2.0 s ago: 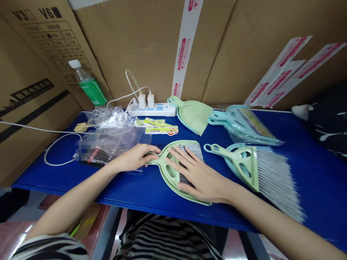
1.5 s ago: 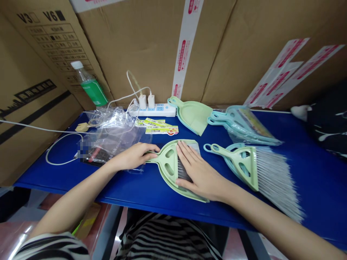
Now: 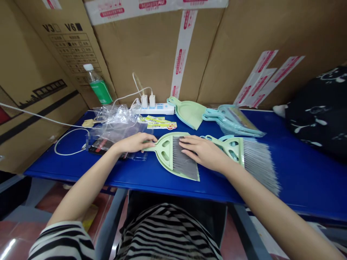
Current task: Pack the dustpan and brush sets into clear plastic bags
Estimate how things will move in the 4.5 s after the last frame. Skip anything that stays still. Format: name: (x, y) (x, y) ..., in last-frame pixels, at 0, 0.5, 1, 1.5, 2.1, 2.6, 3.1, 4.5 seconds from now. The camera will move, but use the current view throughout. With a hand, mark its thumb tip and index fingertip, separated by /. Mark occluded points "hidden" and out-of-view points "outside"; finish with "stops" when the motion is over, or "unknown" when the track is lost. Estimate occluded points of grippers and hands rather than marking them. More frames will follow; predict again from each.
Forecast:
yellow paper label: (163, 126) (163, 126) (163, 126) (164, 126) (182, 132) (182, 147) (182, 156) (182, 155)
right hand: (182, 149)/(174, 147) (182, 149)/(178, 148) (179, 124)/(170, 127) (175, 127)/(174, 128) (186, 136)/(180, 138) (183, 158)/(180, 160) (177, 166)/(172, 139) (208, 139)/(197, 133)

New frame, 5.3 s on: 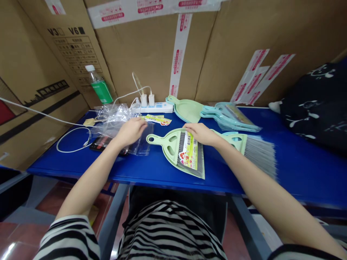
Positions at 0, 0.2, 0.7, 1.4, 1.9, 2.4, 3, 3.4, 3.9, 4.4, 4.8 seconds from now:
green dustpan and brush set: (180, 149) (181, 149) (181, 146) (184, 146) (183, 146) (180, 148) (179, 148) (177, 149) (170, 145) (166, 139) (163, 139)
yellow paper label: (188, 151) (189, 151) (190, 148) (193, 147) (190, 148) (187, 149) (186, 149) (183, 150) (177, 146) (174, 140) (170, 139)
clear plastic bag: (122, 137) (122, 138) (123, 137) (130, 136) (139, 141) (142, 143) (146, 144) (151, 146) (154, 144) (160, 140) (163, 142)
left hand: (146, 126)/(147, 130) (144, 131)/(138, 130) (140, 135)/(136, 129) (148, 130)/(151, 130) (156, 136)/(159, 134) (154, 130)/(157, 130) (138, 130)/(144, 126) (148, 132)/(144, 126) (142, 130)/(142, 125) (137, 131)/(142, 126) (132, 129)/(139, 124)
right hand: (184, 129)/(181, 136) (183, 129)/(180, 136) (188, 127)/(182, 132) (191, 125)/(186, 131) (190, 127)/(184, 133) (188, 129)/(182, 135) (188, 128)/(184, 132) (186, 129)/(183, 133) (184, 126)/(184, 133) (183, 133)/(178, 121) (186, 136)/(179, 120)

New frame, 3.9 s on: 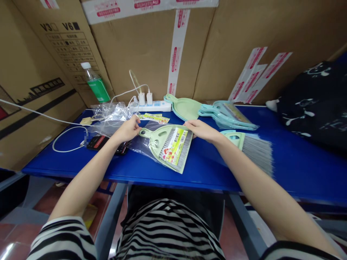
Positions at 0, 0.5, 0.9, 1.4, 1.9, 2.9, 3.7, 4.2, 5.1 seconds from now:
green dustpan and brush set: (168, 144) (164, 138) (161, 138) (160, 140) (159, 140) (170, 138) (172, 137) stops
yellow paper label: (175, 145) (172, 139) (168, 138) (166, 140) (166, 142) (172, 142) stops
clear plastic bag: (152, 143) (157, 139) (161, 140) (163, 143) (164, 145) (173, 144) stops
left hand: (140, 129)/(140, 124) (134, 130)/(139, 125) (130, 128)/(136, 123) (130, 127)/(135, 124) (160, 149)/(163, 144) (151, 145)/(153, 152) (159, 149)/(162, 148) (155, 143)/(161, 147) (157, 144)/(166, 147)
right hand: (182, 125)/(182, 132) (181, 132)/(176, 120) (184, 135)/(177, 119) (189, 138)/(179, 131) (184, 129)/(173, 127) (194, 149)/(183, 133) (188, 148)/(194, 144) (186, 147)/(188, 148) (187, 148)/(188, 150)

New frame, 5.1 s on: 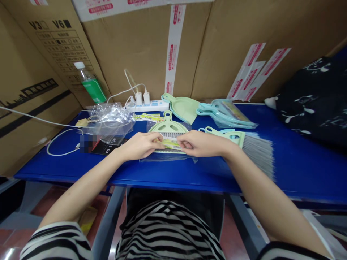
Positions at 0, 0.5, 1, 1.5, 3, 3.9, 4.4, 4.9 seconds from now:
left hand: (155, 146)/(164, 148) (157, 144)/(160, 145) (158, 144)/(163, 146) (158, 145)/(160, 147) (156, 150)/(160, 156) (159, 172)/(156, 155) (155, 151)/(153, 155) (157, 147)/(154, 152)
right hand: (185, 149)/(186, 151) (180, 150)/(184, 149) (180, 147)/(178, 150) (176, 147)/(178, 150) (181, 152)/(168, 156) (177, 155)/(173, 157) (183, 158)/(179, 158) (182, 150)/(183, 155)

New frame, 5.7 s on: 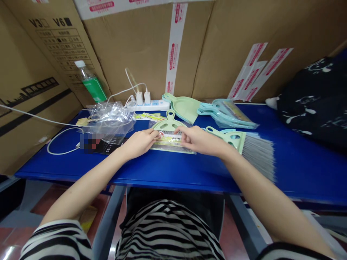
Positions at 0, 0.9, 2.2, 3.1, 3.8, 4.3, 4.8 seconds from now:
left hand: (154, 139)/(156, 140) (156, 143)/(166, 143) (147, 139)/(149, 138) (149, 144)/(147, 141) (155, 144)/(150, 141) (148, 145)/(149, 141) (148, 141)/(148, 141)
right hand: (182, 143)/(172, 138) (180, 143)/(174, 147) (192, 143)/(189, 142) (195, 143)/(194, 144) (180, 141)/(185, 137) (193, 144)/(192, 142) (190, 140)/(193, 140)

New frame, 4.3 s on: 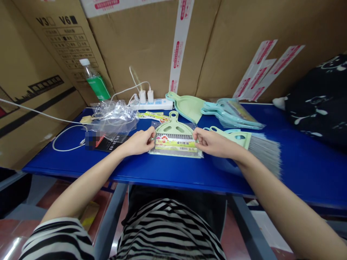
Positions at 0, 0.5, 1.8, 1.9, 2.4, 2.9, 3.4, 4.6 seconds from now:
green dustpan and brush set: (175, 138) (175, 138) (176, 137) (176, 137) (176, 137) (176, 137) (178, 137) (182, 127)
yellow paper label: (175, 142) (175, 143) (176, 143) (176, 143) (176, 142) (177, 142) (180, 142) (192, 130)
clear plastic bag: (175, 141) (175, 141) (176, 140) (176, 140) (176, 140) (177, 140) (179, 140) (186, 129)
left hand: (151, 143)/(151, 140) (151, 139)/(151, 139) (151, 140)/(151, 139) (152, 139)/(151, 139) (152, 143)/(152, 139) (154, 141)/(153, 143) (153, 147)/(157, 149) (167, 150)/(178, 149)
right hand: (196, 143)/(195, 141) (194, 139)/(196, 139) (195, 137)/(195, 137) (192, 139)/(195, 138) (197, 147)/(195, 139) (192, 136)/(196, 132) (201, 133)/(192, 126) (189, 138)/(192, 123)

